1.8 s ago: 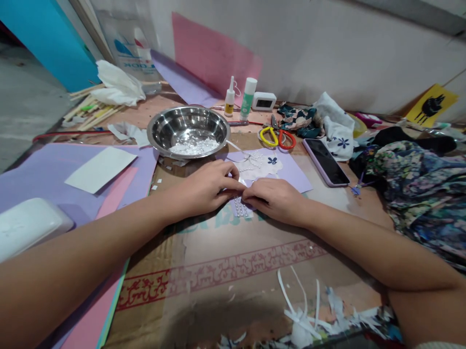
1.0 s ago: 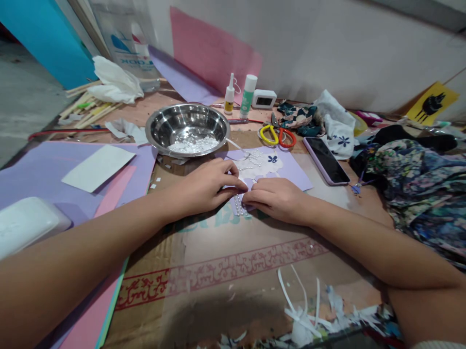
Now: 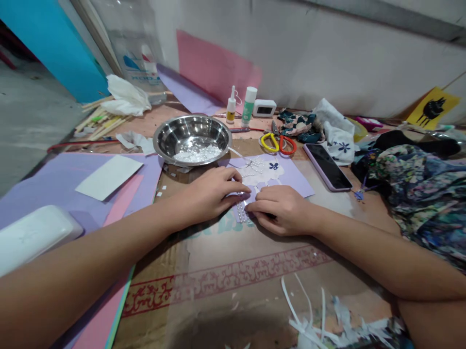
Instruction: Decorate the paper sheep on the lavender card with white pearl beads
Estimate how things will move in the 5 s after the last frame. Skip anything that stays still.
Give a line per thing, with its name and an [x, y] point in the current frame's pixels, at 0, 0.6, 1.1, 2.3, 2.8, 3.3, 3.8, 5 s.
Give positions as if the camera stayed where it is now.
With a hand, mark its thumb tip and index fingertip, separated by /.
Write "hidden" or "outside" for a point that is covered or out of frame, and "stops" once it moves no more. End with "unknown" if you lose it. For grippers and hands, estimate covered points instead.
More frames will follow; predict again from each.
left hand: [242, 196]/[250, 195] [202, 158]/[206, 155] [199, 165]/[200, 174] [224, 167]/[217, 171] [222, 164]/[215, 169] [218, 160]/[215, 166] [252, 194]/[250, 200] [243, 191]/[248, 191]
right hand: [255, 212]/[248, 214] [253, 213]/[247, 215] [253, 212]/[246, 216] [252, 212]/[246, 215] [253, 211]/[247, 214] [252, 211]/[247, 214] [255, 197]/[252, 197] [253, 195]/[249, 200]

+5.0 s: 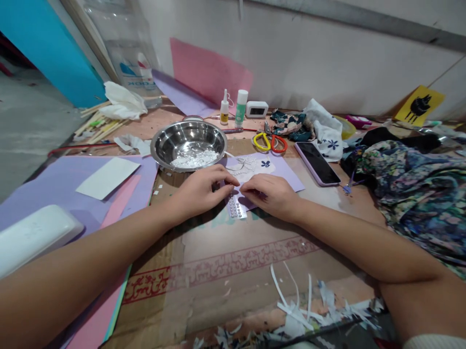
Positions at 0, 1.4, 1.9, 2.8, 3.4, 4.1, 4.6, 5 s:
left hand: [234, 187]/[239, 187] [234, 193]/[240, 191] [234, 192]/[240, 191] [202, 153]/[205, 150] [204, 168]/[203, 174] [211, 171]/[206, 177] [219, 172]/[216, 174] [216, 166]/[214, 168]
right hand: [243, 191]/[240, 196] [241, 200]/[240, 208] [244, 203]/[238, 207] stops

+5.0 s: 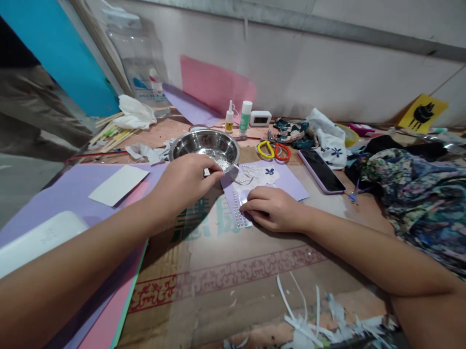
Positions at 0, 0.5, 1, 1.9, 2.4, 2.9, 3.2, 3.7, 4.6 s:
left hand: [223, 174]/[220, 175] [219, 169]/[219, 173] [223, 176]/[220, 176] [247, 198]/[247, 203] [237, 196]/[245, 194] [237, 199]/[246, 198] [237, 200]/[247, 197] [238, 200]/[248, 197] [232, 186]/[237, 183]
right hand: [248, 211]/[241, 213] [247, 212]/[241, 213] [247, 211]/[241, 213] [250, 199]/[246, 201] [245, 202]/[245, 206] [243, 205]/[239, 209] [244, 206]/[241, 210] [245, 208]/[243, 214] [247, 209]/[242, 211]

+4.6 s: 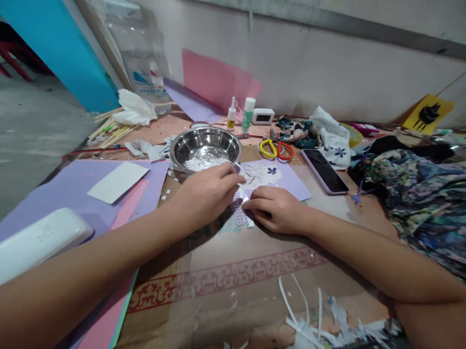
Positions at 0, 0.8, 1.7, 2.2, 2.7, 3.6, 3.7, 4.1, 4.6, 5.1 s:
left hand: [234, 184]/[239, 182] [209, 175]/[212, 177] [212, 174]/[208, 184] [223, 176]/[216, 186] [224, 181]/[225, 181] [224, 171]/[222, 176] [227, 169]/[225, 174] [248, 191]/[248, 199] [251, 193]/[248, 198] [251, 197]/[246, 201]
right hand: [249, 209]/[243, 211] [248, 208]/[241, 211] [248, 209]/[242, 212] [248, 208]/[242, 212] [248, 208]/[242, 212] [249, 207]/[242, 210] [249, 206]/[242, 208] [250, 198]/[251, 197] [253, 195]/[249, 197] [253, 199]/[250, 202]

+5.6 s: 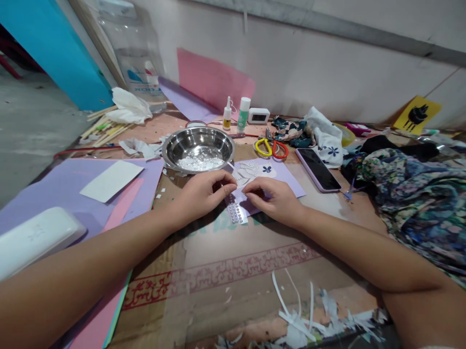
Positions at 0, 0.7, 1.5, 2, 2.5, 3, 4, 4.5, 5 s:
left hand: [235, 186]/[235, 190] [233, 202]/[242, 200] [233, 202]/[242, 200] [234, 203]/[242, 200] [234, 203]/[242, 200] [234, 203]/[241, 200] [197, 152]/[201, 152] [194, 171]/[198, 174] [190, 175]/[194, 183]
right hand: [247, 193]/[242, 197] [239, 204]/[238, 209] [243, 207]/[240, 211] stops

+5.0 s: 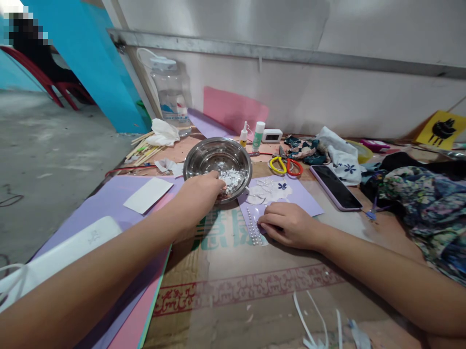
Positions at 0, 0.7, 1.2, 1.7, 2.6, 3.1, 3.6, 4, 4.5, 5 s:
stainless steel bowl: [218, 170] [215, 170] [216, 170] [216, 171] [241, 175] [237, 177] [237, 176] [237, 177] [230, 171] [220, 165]
left hand: [214, 190]/[216, 197] [216, 191]/[222, 197] [214, 191]/[219, 197] [215, 191]/[218, 199] [227, 190]/[232, 195] [230, 200]/[230, 205] [235, 211]/[234, 204] [235, 213]/[234, 205] [241, 194]/[236, 197] [233, 182]/[227, 185]
right hand: [262, 224]/[260, 227] [261, 225]/[259, 227] [262, 224]/[259, 227] [262, 223]/[259, 227] [260, 208]/[254, 205] [261, 208]/[254, 205] [261, 208]/[254, 205] [262, 208]/[253, 205] [271, 207]/[257, 199] [279, 199]/[265, 197]

